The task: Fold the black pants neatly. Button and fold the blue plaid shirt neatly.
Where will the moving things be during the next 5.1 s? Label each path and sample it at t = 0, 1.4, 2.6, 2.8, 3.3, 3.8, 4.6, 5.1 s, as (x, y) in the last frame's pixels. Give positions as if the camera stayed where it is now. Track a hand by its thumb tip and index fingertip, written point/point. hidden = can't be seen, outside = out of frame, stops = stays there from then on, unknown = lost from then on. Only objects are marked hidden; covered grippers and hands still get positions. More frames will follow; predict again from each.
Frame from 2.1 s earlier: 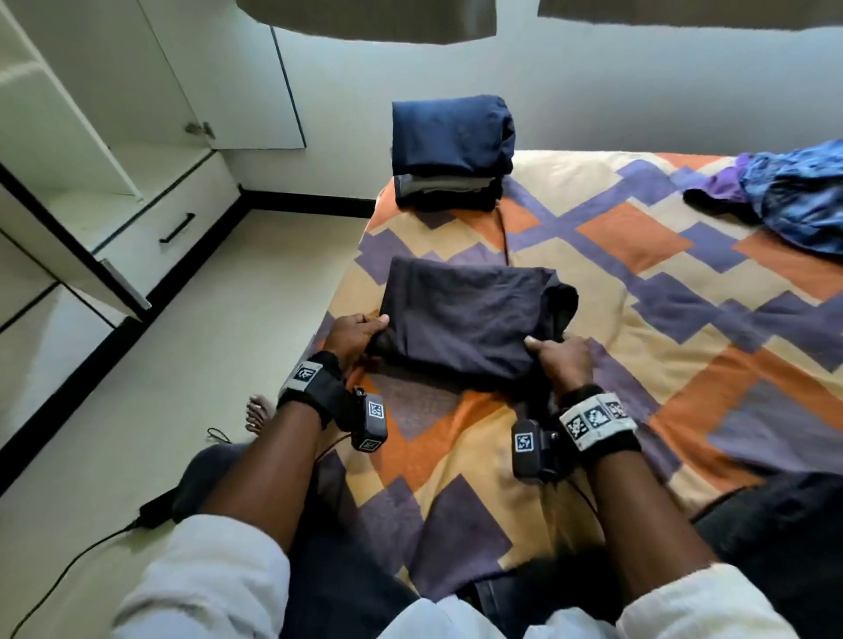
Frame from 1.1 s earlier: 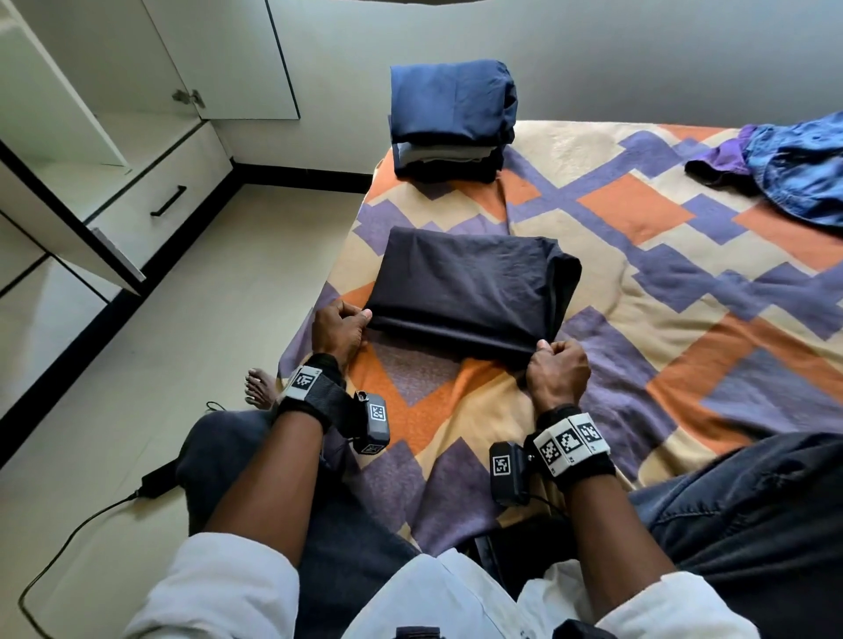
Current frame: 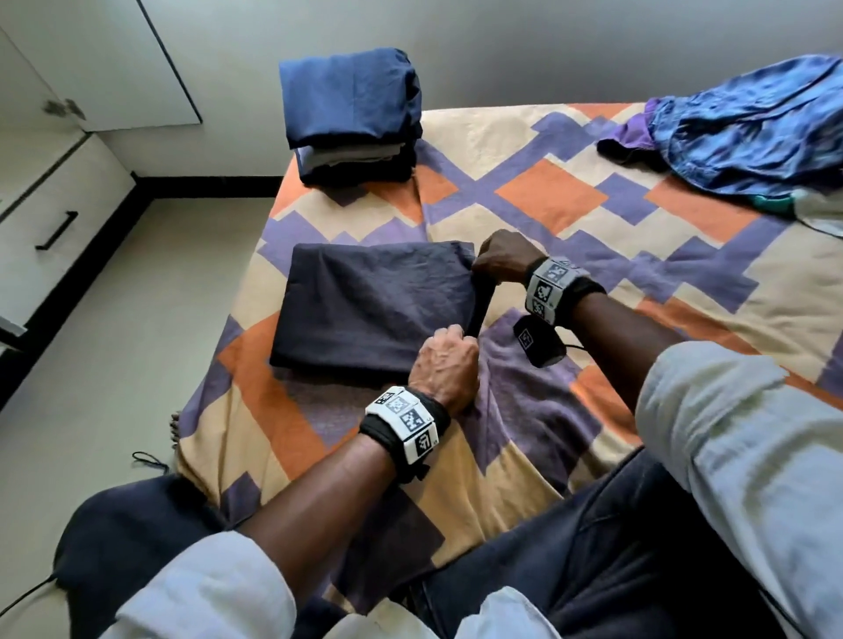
black pants: (379, 306) (400, 306) (381, 212) (387, 156) (357, 63) (362, 112) (361, 87) (361, 87)
blue plaid shirt: (753, 129) (753, 129) (753, 129) (753, 129) (753, 129) (753, 129) (753, 129) (793, 106)
left hand: (469, 355)/(465, 351) (387, 342)/(365, 299) (339, 183)/(335, 166) (326, 114)/(341, 118) (288, 34)/(301, 34) (299, 118)/(294, 109) (535, 207)/(527, 166) (642, 289)/(636, 238)
right hand: (469, 264)/(490, 275) (429, 315)/(446, 287) (444, 255)/(420, 268) (447, 187)/(398, 215) (397, 29)/(387, 28) (394, 107)/(401, 106) (562, 203)/(569, 186) (745, 209)/(766, 185)

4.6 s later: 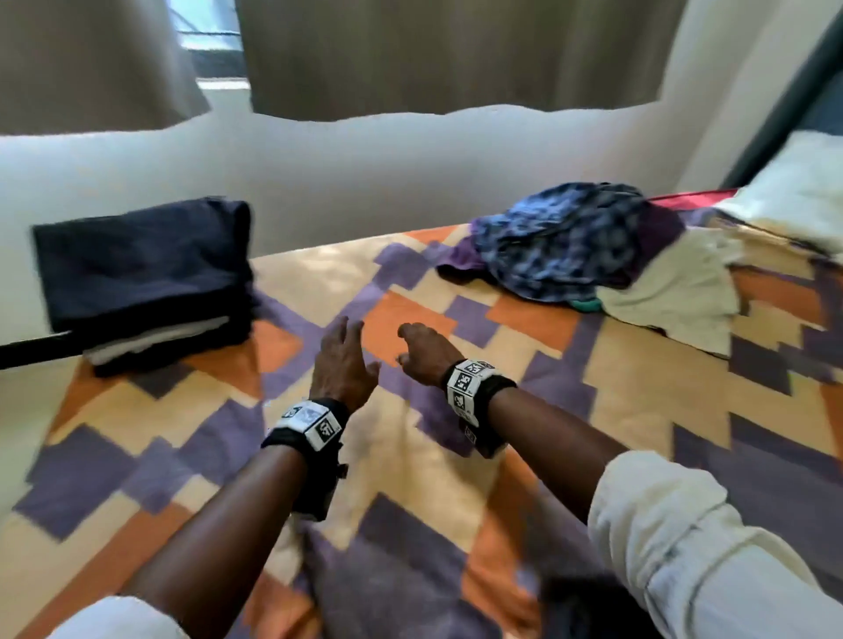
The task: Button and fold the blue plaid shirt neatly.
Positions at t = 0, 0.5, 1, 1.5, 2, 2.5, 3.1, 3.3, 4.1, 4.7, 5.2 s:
blue plaid shirt: (560, 241) (560, 240) (558, 246) (504, 393) (234, 540) outside outside outside outside outside outside
left hand: (374, 366)/(356, 325) (501, 411)/(484, 357) (504, 410)/(479, 353) (380, 459)/(375, 478) outside (2, 591)/outside outside outside (181, 561)/(176, 537) outside unknown
right hand: (401, 356)/(404, 334) (560, 316)/(568, 293) (541, 318)/(540, 321) (371, 502)/(373, 515) (318, 502)/(323, 468) (161, 618)/(212, 608) (118, 570)/(161, 573) outside (291, 540)/(270, 521) (257, 512)/(259, 514) unknown

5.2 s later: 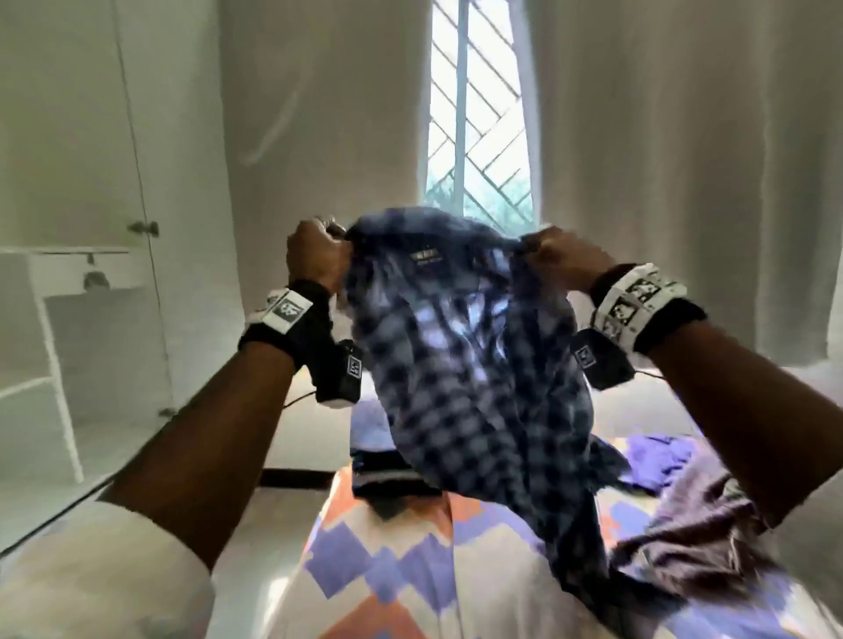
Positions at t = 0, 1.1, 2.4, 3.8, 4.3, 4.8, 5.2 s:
blue plaid shirt: (474, 362) (434, 475) (486, 394) (470, 525) (463, 589) (459, 633) (448, 623)
left hand: (344, 238)/(342, 240) (327, 275)/(335, 262) (421, 194)/(393, 181) (364, 394)/(368, 399) unknown
right hand: (515, 256)/(518, 264) (489, 388)/(473, 403) (564, 167)/(562, 150) (579, 397)/(571, 410) unknown

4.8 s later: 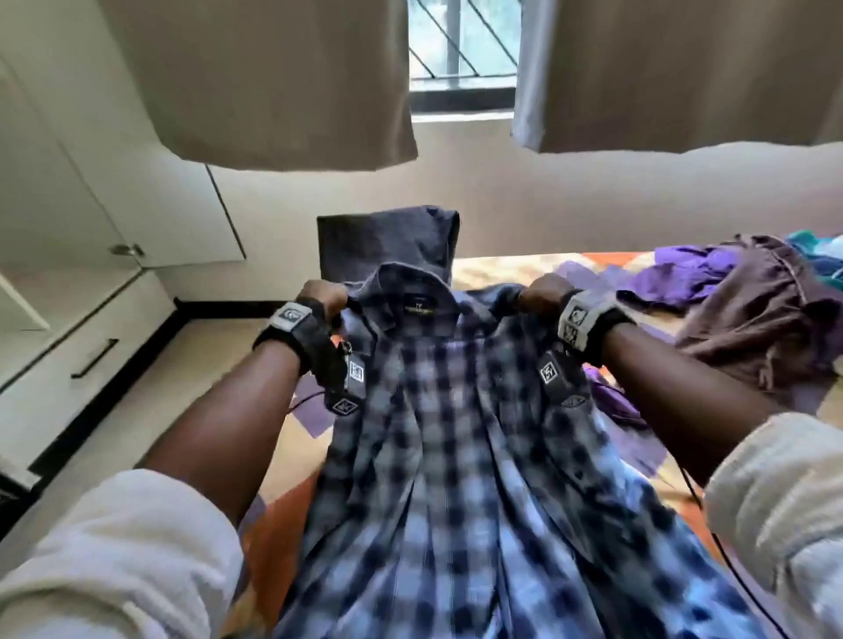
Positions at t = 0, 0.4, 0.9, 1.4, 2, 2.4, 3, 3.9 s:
blue plaid shirt: (454, 468) (443, 450) (435, 492) (446, 516) (451, 524) (459, 517) (437, 517) (431, 518)
left hand: (345, 299)/(337, 299) (368, 314)/(366, 318) (332, 483)/(336, 484) (273, 623)/(236, 638) outside outside outside outside
right hand: (517, 299)/(529, 310) (484, 318)/(498, 310) (460, 504)/(460, 506) outside/(384, 606) (575, 615)/(575, 603) (612, 618)/(610, 602) outside (477, 627)/(473, 628)

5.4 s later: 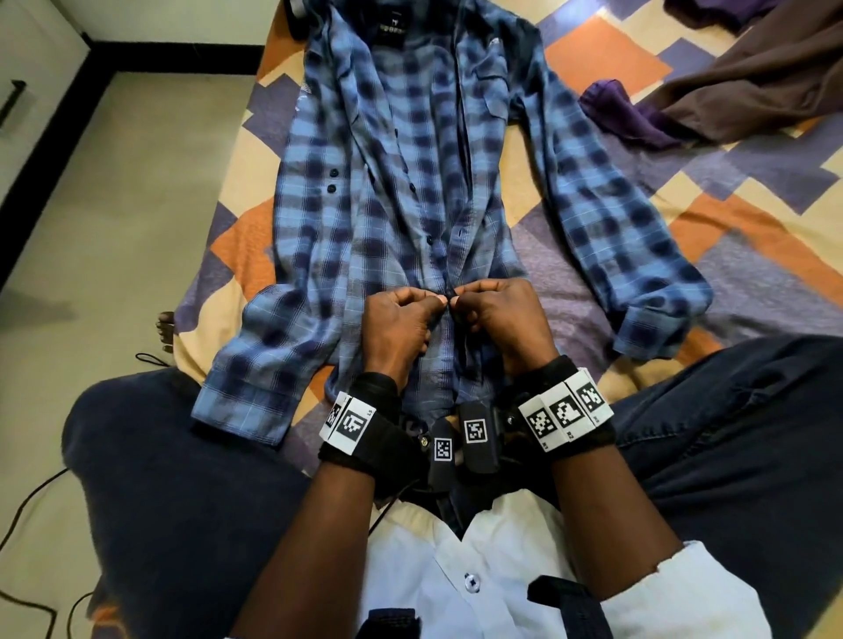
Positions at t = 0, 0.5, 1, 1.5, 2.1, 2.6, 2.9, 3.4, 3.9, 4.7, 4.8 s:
left hand: (441, 298)/(439, 309) (434, 301)/(442, 304) (436, 306)/(444, 312) (430, 311)/(435, 322) (434, 298)/(439, 308) (432, 301)/(437, 309) (439, 341)/(432, 361) (401, 282)/(412, 282) (435, 281)/(429, 288) (421, 281)/(413, 284) (414, 285)/(406, 288)
right hand: (456, 303)/(452, 303) (448, 301)/(446, 309) (445, 305)/(451, 316) (456, 298)/(459, 314) (444, 293)/(451, 309) (438, 290)/(447, 293) (446, 359)/(461, 357) (427, 284)/(446, 275) (446, 274)/(457, 249) (446, 272)/(446, 276) (432, 300)/(445, 278)

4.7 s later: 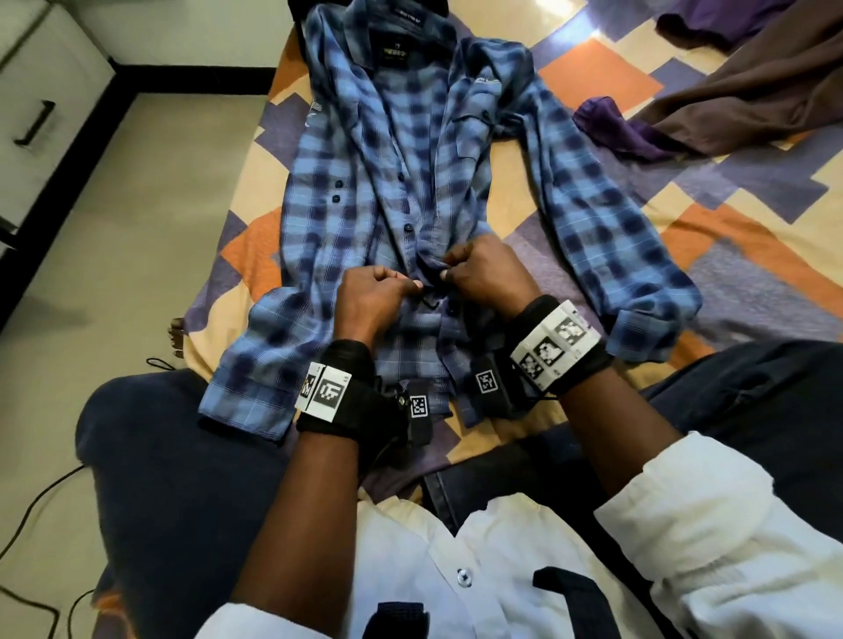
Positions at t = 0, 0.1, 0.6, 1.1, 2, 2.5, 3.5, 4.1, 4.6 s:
left hand: (420, 285)/(412, 287) (413, 288)/(405, 291) (413, 292)/(410, 299) (415, 286)/(414, 291) (415, 261)/(419, 265) (429, 259)/(433, 268) (424, 268)/(429, 272) (431, 292)/(430, 305) (433, 271)/(436, 274)
right hand: (443, 276)/(443, 280) (430, 303)/(443, 282) (432, 286)/(447, 281) (445, 260)/(445, 252) (431, 272)/(444, 260) (441, 271)/(437, 265) (427, 271)/(433, 280) (453, 287)/(458, 293) (465, 237)/(467, 242)

